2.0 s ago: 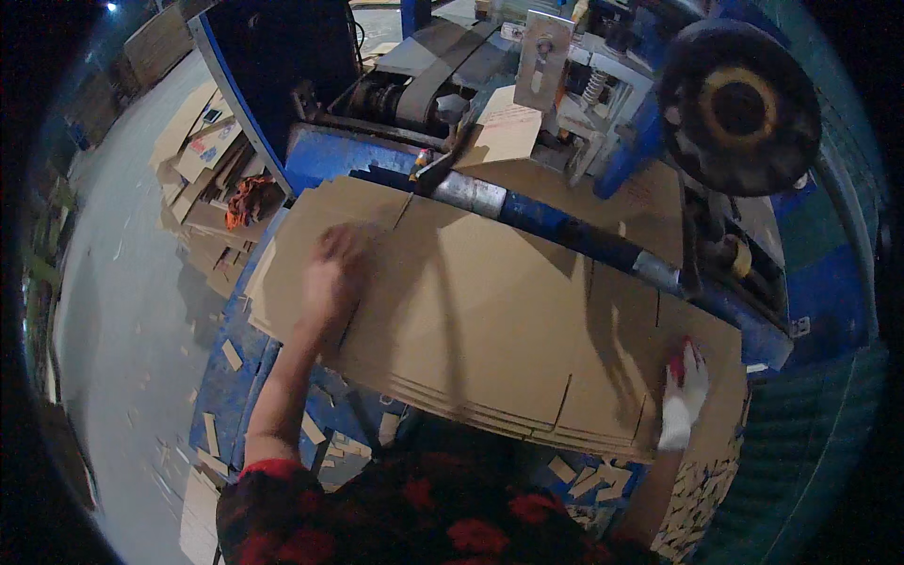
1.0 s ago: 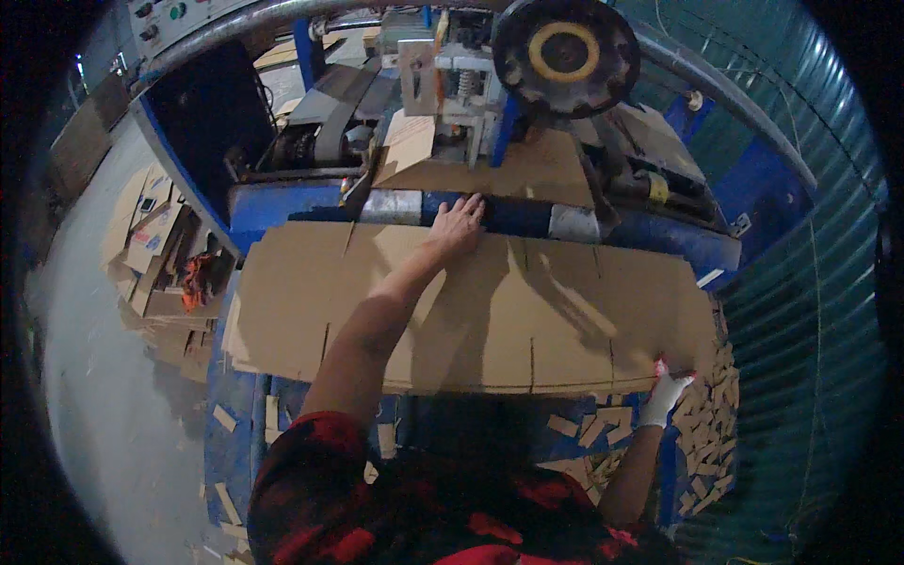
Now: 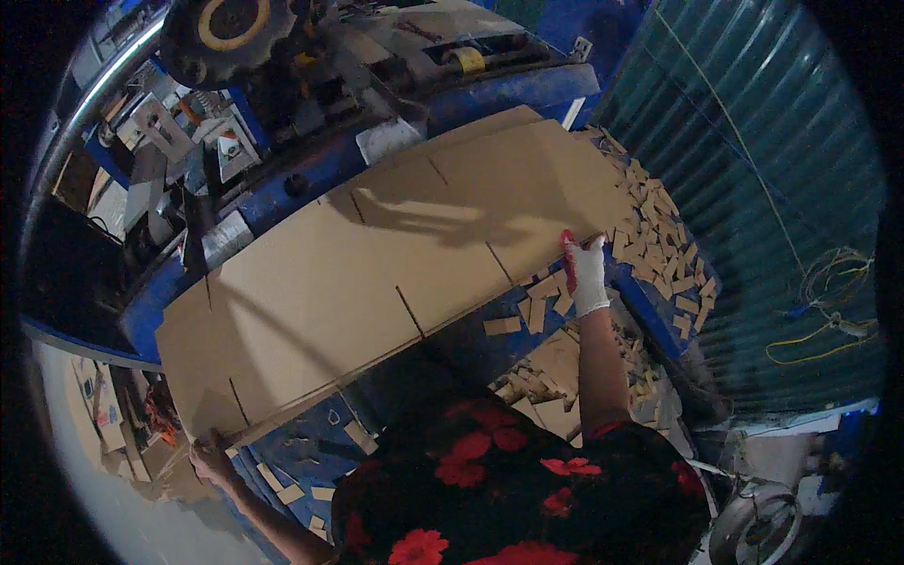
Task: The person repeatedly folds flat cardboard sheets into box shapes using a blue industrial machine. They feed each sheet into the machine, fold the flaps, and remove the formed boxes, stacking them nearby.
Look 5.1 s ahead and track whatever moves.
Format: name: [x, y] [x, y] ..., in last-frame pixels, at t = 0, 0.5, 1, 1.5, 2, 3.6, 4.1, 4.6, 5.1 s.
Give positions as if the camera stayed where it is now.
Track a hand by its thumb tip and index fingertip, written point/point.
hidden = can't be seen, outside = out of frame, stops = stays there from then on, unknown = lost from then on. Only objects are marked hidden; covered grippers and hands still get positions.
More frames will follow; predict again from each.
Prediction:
brown cardboard box blank: [379, 268] [369, 272] [315, 305] [319, 292] [373, 280] hidden hidden hidden hidden
brown cardboard box blank: hidden hidden hidden hidden hidden [377, 266] [396, 245] [397, 238] [403, 247]
left hand: [212, 429]/[199, 441] [205, 426]/[190, 434] [224, 407]/[206, 420] [199, 415]/[189, 424] [216, 443]/[210, 426] [214, 328]/[202, 305] [197, 406]/[185, 400] [194, 396]/[182, 389] [195, 389]/[181, 381]
right hand: [568, 236]/[587, 227] [563, 241]/[593, 229] [584, 229]/[588, 223] [633, 183]/[631, 179] [610, 227]/[614, 221] [473, 127]/[468, 105] [594, 189]/[601, 178] [607, 198]/[602, 187] [612, 201]/[610, 194]

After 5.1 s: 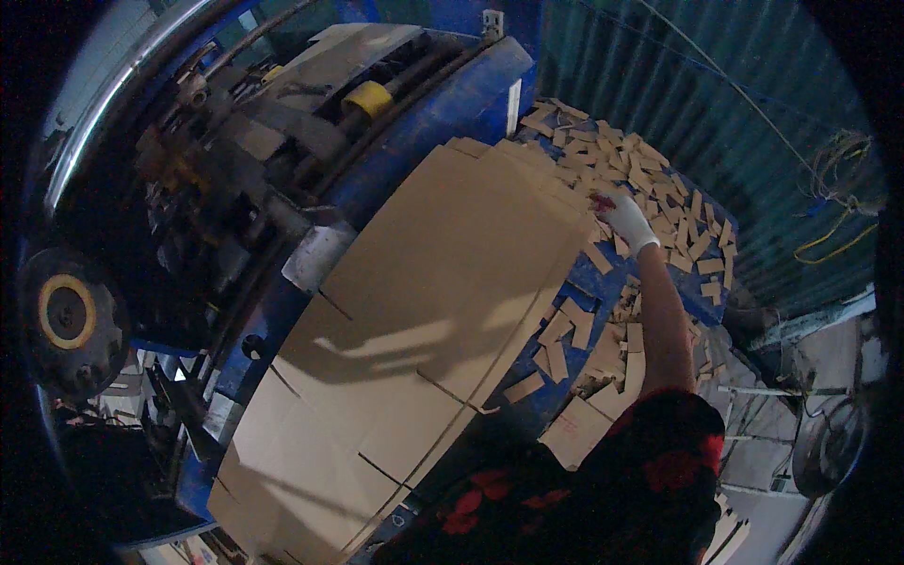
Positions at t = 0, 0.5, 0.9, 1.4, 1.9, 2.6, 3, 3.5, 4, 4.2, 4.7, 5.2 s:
brown cardboard box blank: [388, 353] [381, 359] [376, 352] [372, 357] [377, 347] [384, 368] [354, 400] [329, 444] [351, 456] [316, 423] [241, 330] hidden
brown cardboard box blank: hidden hidden hidden hidden hidden hidden hidden hidden [271, 551] [271, 551] [271, 551] [325, 455]
left hand: [268, 528]/[252, 525] [274, 538]/[257, 536] [277, 544]/[259, 542] [287, 559]/[266, 556] [280, 551]/[265, 552] [279, 556]/[275, 560] [277, 561]/outside [297, 563]/[281, 559] [345, 543]/[304, 535] [322, 517]/[275, 505] [220, 403]/[197, 381] [278, 534]/[259, 541]
right hand: [595, 199]/[590, 188] [585, 197]/[579, 200] [528, 134]/[534, 115] [501, 115]/[509, 119] [458, 141]/[456, 151] [557, 217]/[563, 177] [557, 204]/[561, 170] [525, 252]/[522, 214] [473, 449]/[433, 453] [436, 415]/[403, 422] [309, 288]/[276, 299] [456, 278]/[436, 239]

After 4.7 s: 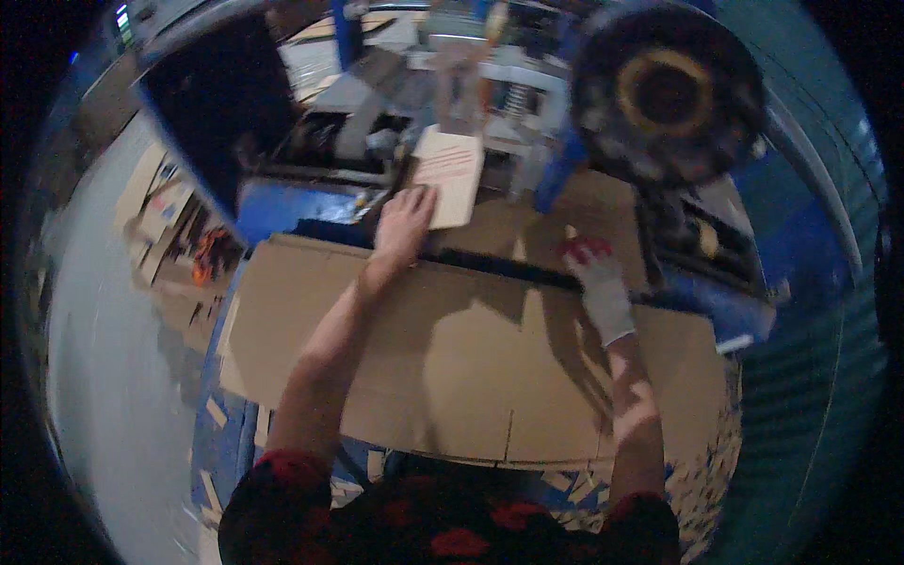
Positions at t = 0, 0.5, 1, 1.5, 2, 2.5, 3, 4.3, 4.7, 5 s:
brown cardboard box blank: [480, 364] [474, 366] [485, 413] [478, 385] [515, 279] [527, 171] hidden hidden hidden hidden
brown cardboard box blank: hidden hidden hidden hidden [470, 375] [470, 375] [494, 402] [494, 340] [520, 256] [549, 184]
left hand: [420, 217]/[436, 185] [286, 322]/[261, 299] [239, 368]/[206, 342] [298, 386]/[270, 349] [397, 311]/[409, 268] [418, 246]/[430, 214] [254, 372]/[223, 351] [350, 351]/[356, 301] [394, 280]/[403, 243] [423, 189]/[437, 162]
right hand: [587, 279]/[566, 252] [639, 390]/[661, 362] [651, 496]/[646, 486] [554, 493]/[547, 468] [575, 365]/[562, 341] [616, 264]/[620, 237] [646, 482]/[686, 472] [561, 430]/[549, 404] [575, 333]/[561, 307] [585, 241]/[580, 211]

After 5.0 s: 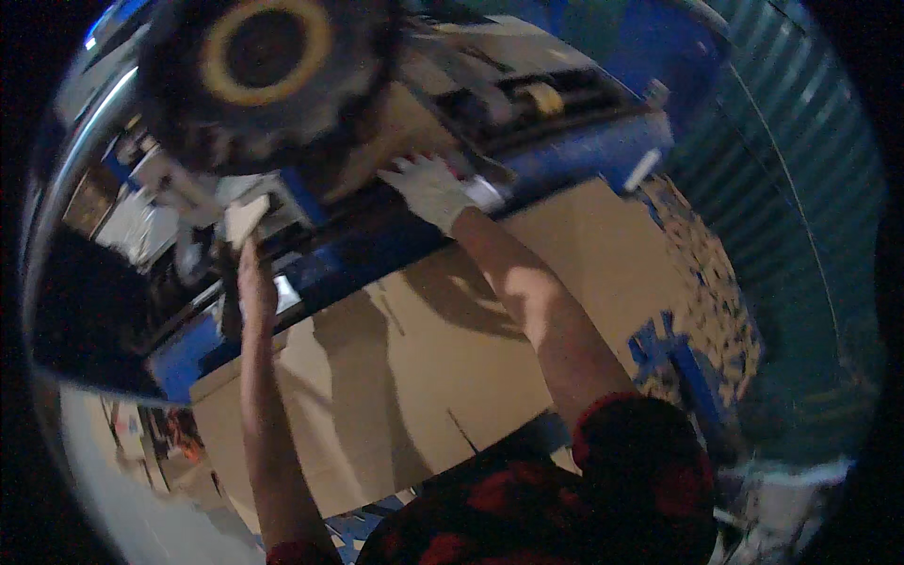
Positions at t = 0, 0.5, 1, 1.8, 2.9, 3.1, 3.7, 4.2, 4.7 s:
brown cardboard box blank: [424, 353] [456, 370] [456, 426] [391, 320] hidden hidden hidden hidden hidden
brown cardboard box blank: hidden hidden hidden [430, 419] [403, 422] [439, 415] [405, 430] [373, 310] [348, 174]
left hand: [259, 261]/[252, 231] [252, 492]/[231, 486] [234, 514]/[195, 502] [303, 417]/[279, 390] [283, 497]/[253, 505] [283, 506]/[261, 515] [319, 496]/[294, 477] [316, 401]/[297, 372] [259, 243]/[249, 224]
right hand: [414, 193]/[390, 172] [648, 299]/[692, 270] [759, 316]/[780, 281] [507, 340]/[477, 335] [656, 316]/[688, 283] [685, 339]/[710, 309] [514, 450]/[485, 438] [496, 315]/[467, 315] [420, 192]/[391, 167]

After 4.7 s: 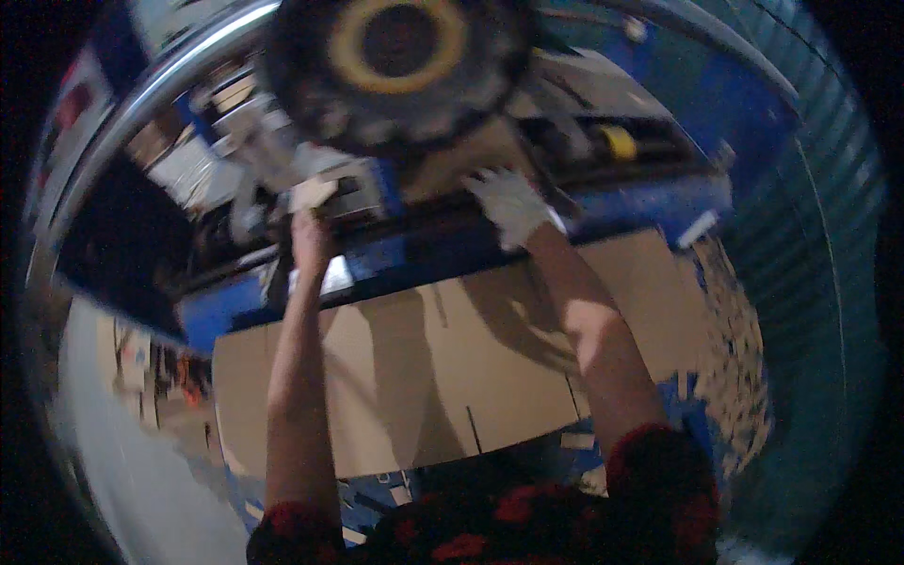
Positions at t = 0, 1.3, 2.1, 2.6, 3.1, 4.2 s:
brown cardboard box blank: [445, 367] [480, 331] [483, 347] [457, 364] [473, 416] [409, 178]
left hand: [321, 222]/[315, 201] [240, 433]/[221, 423] [227, 434]/[208, 423] [228, 440]/[228, 420] [273, 493]/[259, 477] [329, 244]/[314, 216]
right hand: [489, 209]/[466, 179] [696, 272]/[704, 271] [700, 264]/[704, 264] [706, 330]/[714, 312] [689, 413]/[697, 387] [501, 202]/[477, 180]

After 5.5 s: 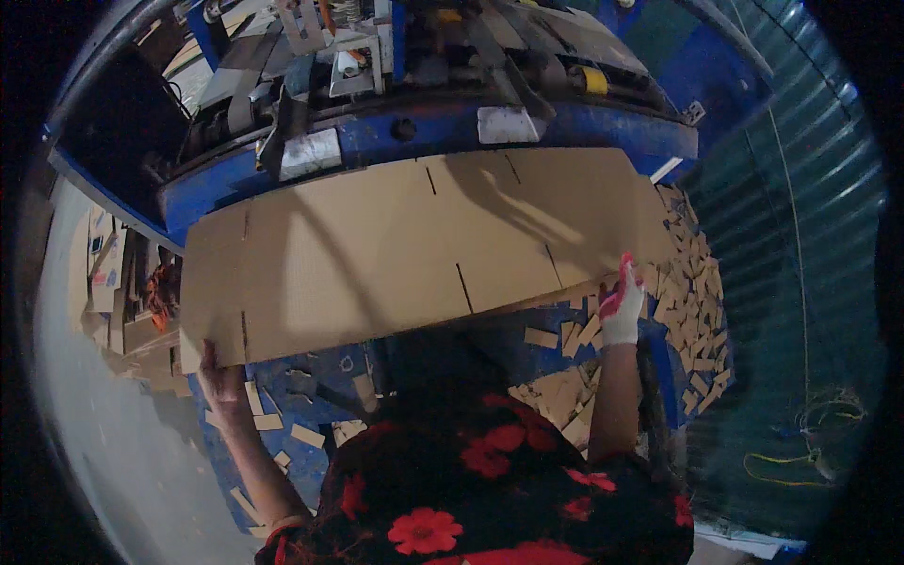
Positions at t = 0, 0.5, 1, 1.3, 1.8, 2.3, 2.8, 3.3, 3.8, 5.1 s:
brown cardboard box blank: [424, 251] [416, 270] [414, 165] [409, 93] hidden hidden hidden hidden hidden hidden
brown cardboard box blank: hidden [407, 233] [407, 233] [407, 233] [390, 244] [371, 275] [379, 255] [375, 203] [390, 134] hidden
brown cardboard box blank: hidden hidden hidden hidden hidden hidden [215, 294] [215, 294] [215, 294] [455, 272]
left hand: [200, 343]/[201, 329] [288, 355]/[266, 320] [311, 223]/[311, 188] [316, 124]/[310, 97] [237, 327]/[209, 323] [228, 342]/[195, 338] [274, 324]/[265, 303] [275, 294]/[279, 246] [300, 233]/[304, 194] [218, 346]/[194, 339]
right hand: [626, 258]/[635, 261] [551, 330]/[552, 298] [512, 207]/[491, 188] [490, 121]/[471, 99] [588, 251]/[611, 217] [652, 294]/[650, 289] [509, 336]/[492, 299] [515, 291]/[499, 262] [504, 206]/[482, 186] [663, 303]/[678, 295]

